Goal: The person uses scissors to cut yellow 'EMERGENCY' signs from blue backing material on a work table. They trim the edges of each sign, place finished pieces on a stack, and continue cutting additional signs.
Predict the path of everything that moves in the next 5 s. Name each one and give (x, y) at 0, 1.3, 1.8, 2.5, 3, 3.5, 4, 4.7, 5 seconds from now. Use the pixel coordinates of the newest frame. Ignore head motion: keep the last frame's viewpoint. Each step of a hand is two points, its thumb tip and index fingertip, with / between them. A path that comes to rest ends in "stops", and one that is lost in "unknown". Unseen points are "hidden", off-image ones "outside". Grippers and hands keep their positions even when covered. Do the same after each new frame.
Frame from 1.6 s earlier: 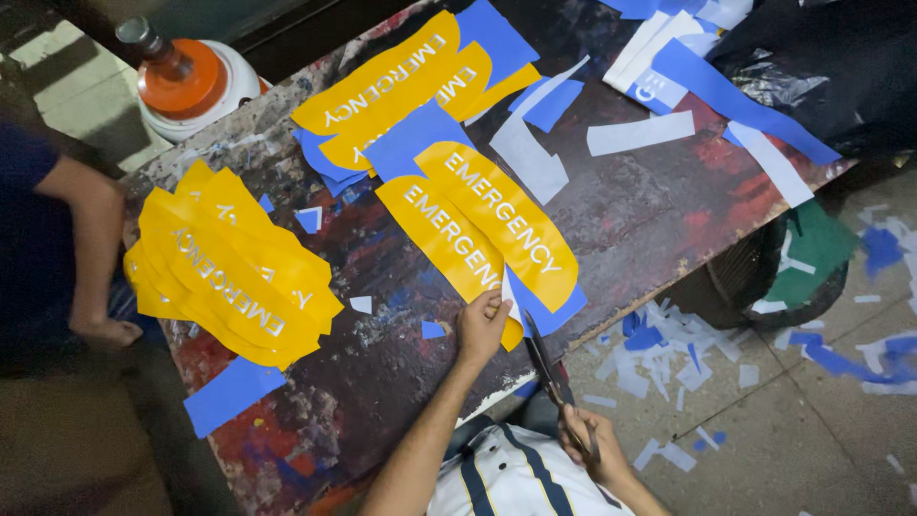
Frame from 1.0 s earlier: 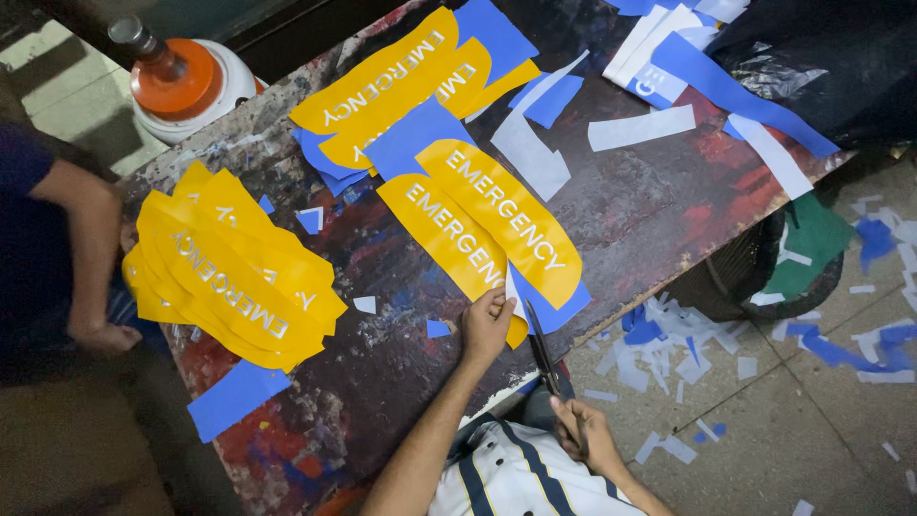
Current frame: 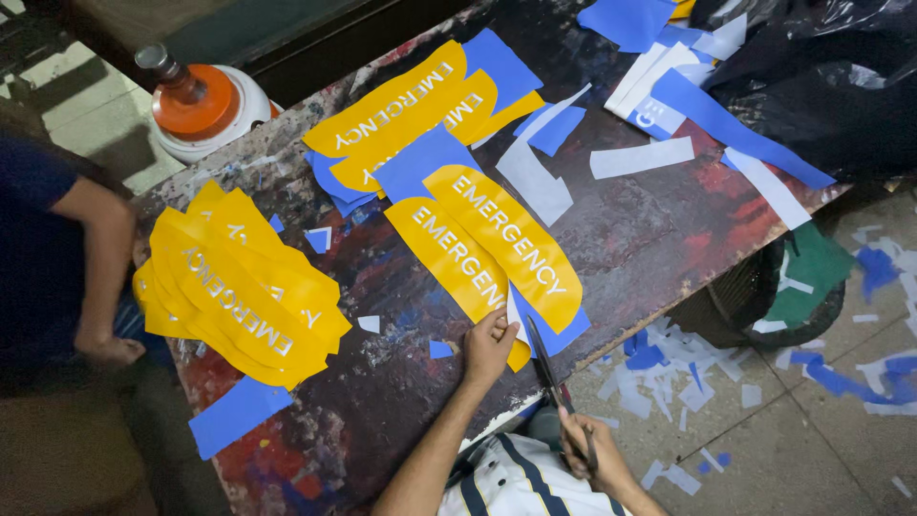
large metal scissors: (552, 387) (563, 382) (557, 369) (548, 350) (543, 341) (539, 339) (528, 333) stops
yellow EMERGENCY sign: (453, 265) (460, 271) (452, 274) (446, 272) (446, 275) (444, 278) (450, 289) (455, 293) (456, 298)
yellow EMERGENCY sign: (509, 236) (513, 244) (497, 254) stops
left hand: (515, 324)/(508, 308) (524, 290)/(488, 279) (498, 305)/(484, 287) (493, 303)/(469, 277) (494, 305)/(468, 278) (492, 308)/(464, 280) (499, 322)/(471, 293) (487, 288)/(460, 280) (469, 265)/(443, 252)
right hand: (566, 413)/(570, 440) (564, 398)/(583, 421) (563, 389)/(585, 414) (556, 366)/(579, 390) (549, 352)/(569, 378) (542, 353)/(567, 373) (538, 346)/(560, 372) (529, 346)/(553, 367) (529, 346)/(553, 367)

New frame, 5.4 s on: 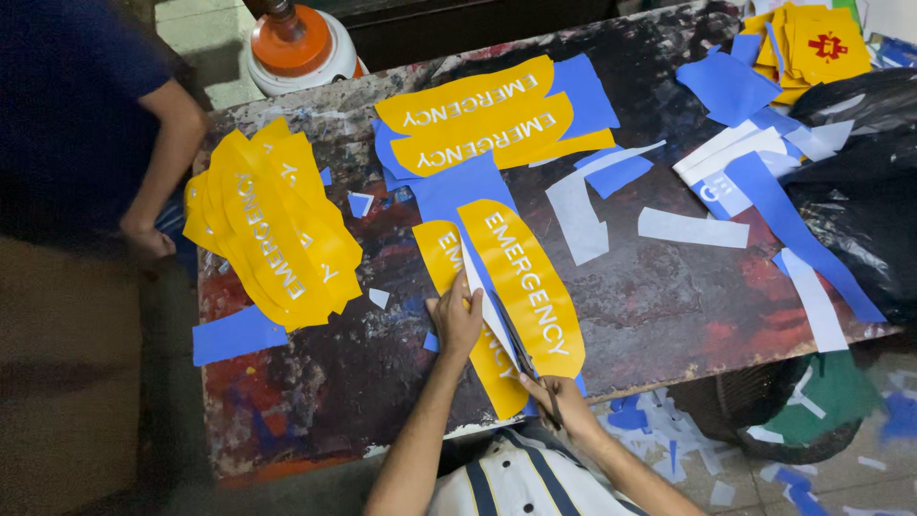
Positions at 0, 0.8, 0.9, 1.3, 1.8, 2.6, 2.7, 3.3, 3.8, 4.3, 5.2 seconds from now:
large metal scissors: (524, 360) (510, 341) (509, 339) (501, 327) (490, 315) (478, 293) (477, 293) (468, 271) (467, 270) (465, 270) (638, 289)
yellow EMERGENCY sign: (466, 311) (461, 311) (462, 312) (459, 312) (461, 314) (459, 315) (458, 314) (459, 315) (460, 319) (460, 317) (392, 321)
left hand: (481, 292)/(465, 268) (477, 292)/(460, 266) (477, 293)/(459, 265) (475, 293)/(456, 265) (474, 296)/(455, 268) (473, 296)/(452, 269) (472, 296)/(452, 268) (471, 293)/(452, 267) (470, 295)/(452, 270) (471, 295)/(455, 271) (417, 325)/(415, 301)
right hand: (523, 376)/(542, 405) (518, 362)/(536, 390) (515, 357)/(533, 385) (505, 339)/(522, 367) (494, 324)/(511, 354) (483, 301)/(499, 330) (483, 303)/(499, 330) (473, 278)/(488, 305) (472, 278)/(488, 305) (466, 278)/(486, 300) (626, 311)/(649, 316)

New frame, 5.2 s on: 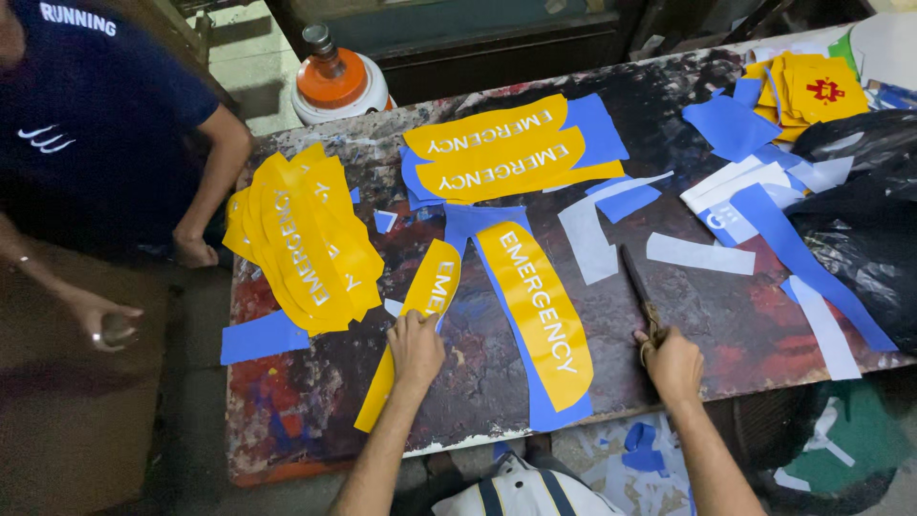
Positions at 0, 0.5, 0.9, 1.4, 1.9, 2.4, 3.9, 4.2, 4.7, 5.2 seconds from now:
large metal scissors: (648, 310) (646, 317) (646, 317) (646, 317) (646, 317) (646, 317) (578, 375) (566, 389) (537, 361) (536, 362)
yellow EMERGENCY sign: (411, 331) (405, 339) (405, 345) (424, 374) (421, 367) (412, 370) (423, 379) stops
yellow EMERGENCY sign: (539, 305) (536, 309) (579, 374) (587, 407) (583, 405) (586, 396) (576, 396) stops
left hand: (435, 337)/(434, 314) (419, 368)/(425, 338) (410, 380)/(422, 352) (455, 401)/(448, 376) (525, 319)/(489, 300) (502, 320)/(489, 299) (492, 320)/(480, 294) stops
right hand: (637, 334)/(660, 340) (548, 331)/(576, 303) (604, 407)/(622, 398) (601, 419)/(617, 405) (537, 331)/(535, 299) (545, 313)/(553, 298) (590, 405)/(596, 423) (583, 405)/(595, 436) (549, 375)/(564, 403) (545, 376)/(563, 402)

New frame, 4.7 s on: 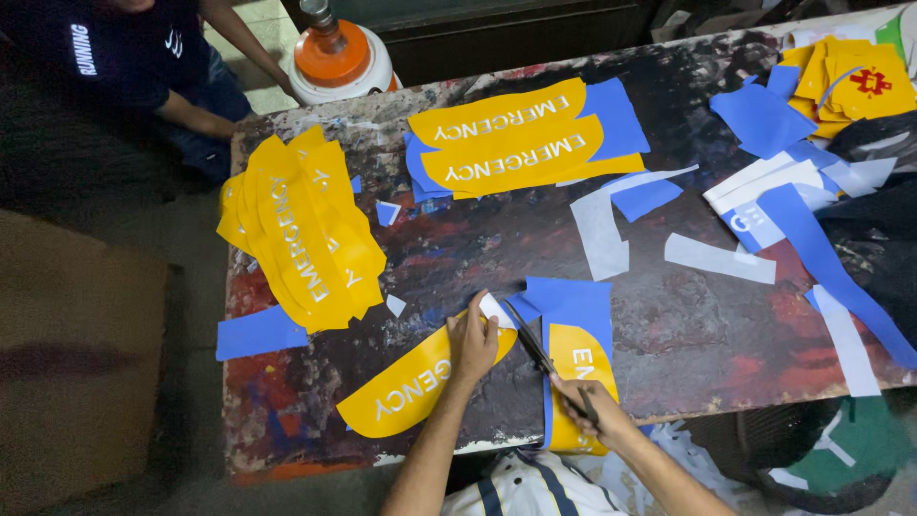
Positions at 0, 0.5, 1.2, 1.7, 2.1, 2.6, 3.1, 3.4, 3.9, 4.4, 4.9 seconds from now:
large metal scissors: (546, 365) (544, 366) (600, 313) (613, 310) (615, 312) (617, 318) (616, 313) (639, 270) (638, 239) (608, 335) (572, 418)
yellow EMERGENCY sign: (423, 378) (422, 378) (484, 280) (440, 323) (439, 352) (398, 341) (431, 367) (439, 374) (438, 381) (432, 383) (426, 384)
yellow EMERGENCY sign: (583, 398) (583, 398) (620, 395) (622, 398) (626, 397) (633, 394) (633, 394) (645, 376) (650, 299) stops
left hand: (495, 319)/(485, 291) (494, 319)/(485, 290) (473, 248)/(473, 224) (377, 413)/(380, 395) (402, 377)/(380, 351) (405, 330)/(396, 311) (435, 374)/(441, 344) (458, 388)/(457, 357) (549, 349)/(535, 317) (526, 340)/(520, 331) (484, 344)/(477, 321)
right hand: (557, 378)/(572, 407) (553, 378)/(570, 405) (607, 344)/(618, 351) (614, 339)/(630, 352) (616, 343)/(629, 355) (629, 353)/(629, 355) (621, 343)/(631, 345) (638, 305)/(648, 309) (630, 270)/(650, 283) (600, 370)/(615, 383) (583, 436)/(590, 468)

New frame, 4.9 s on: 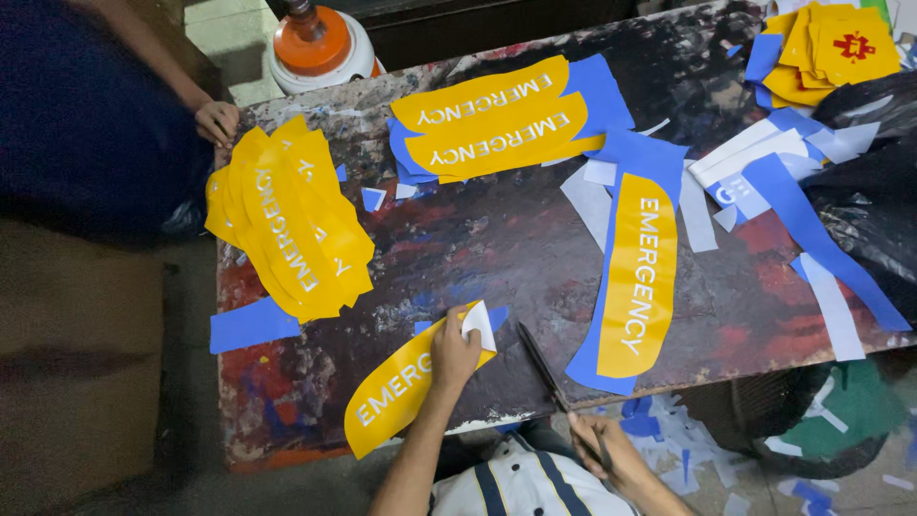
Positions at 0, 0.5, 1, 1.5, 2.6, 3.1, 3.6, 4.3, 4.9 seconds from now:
large metal scissors: (560, 398) (527, 399) (513, 381) (519, 384) (570, 312) (738, 340) (754, 346) (631, 405) (601, 423)
yellow EMERGENCY sign: (417, 373) (413, 372) (411, 375) (408, 374) (259, 206) (284, 231) stops
yellow EMERGENCY sign: (640, 277) (640, 277) (640, 277) (640, 277) (640, 277) (640, 277) (621, 291) (466, 361) (465, 363)
left hand: (473, 330)/(465, 308) (470, 332)/(472, 303) (469, 334)/(470, 304) (465, 337)/(462, 309) (277, 230)/(246, 220) (616, 320)/(586, 276) (568, 345)/(569, 307) (559, 345)/(542, 315) (573, 339)/(564, 298)
right hand: (573, 416)/(581, 447) (534, 415)/(546, 442) (518, 396)/(531, 426) (522, 401)/(537, 427) (577, 348)/(586, 344) (710, 376)/(714, 375) (723, 379)/(728, 380) (627, 439)/(635, 449) (599, 447)/(605, 471)

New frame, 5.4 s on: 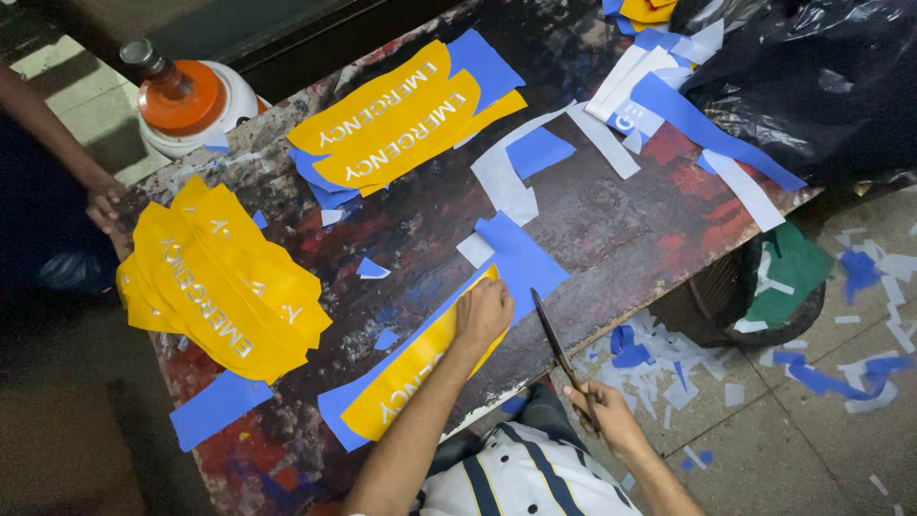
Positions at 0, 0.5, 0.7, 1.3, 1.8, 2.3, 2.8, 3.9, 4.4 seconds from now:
large metal scissors: (565, 365) (561, 381) (544, 395) (509, 363) (508, 364) (497, 332) (495, 318) (602, 277) (582, 302)
yellow EMERGENCY sign: (427, 358) (420, 364) (417, 363) (408, 366) (407, 366) (406, 366) (404, 367) (338, 171) (433, 242)
left hand: (507, 294)/(504, 292) (484, 306)/(483, 292) (482, 306)/(481, 293) (473, 308)/(470, 293) (471, 306)/(468, 294) (470, 306)/(466, 293) (469, 306)/(466, 294) (302, 199)/(310, 196) (495, 323)/(476, 295)
right hand: (568, 389)/(580, 406) (574, 407)/(579, 430) (561, 418)/(562, 444) (515, 381)/(527, 404) (507, 384)/(523, 404) (502, 349)/(520, 374) (502, 337)/(520, 363) (605, 301)/(615, 316) (586, 321)/(597, 336)

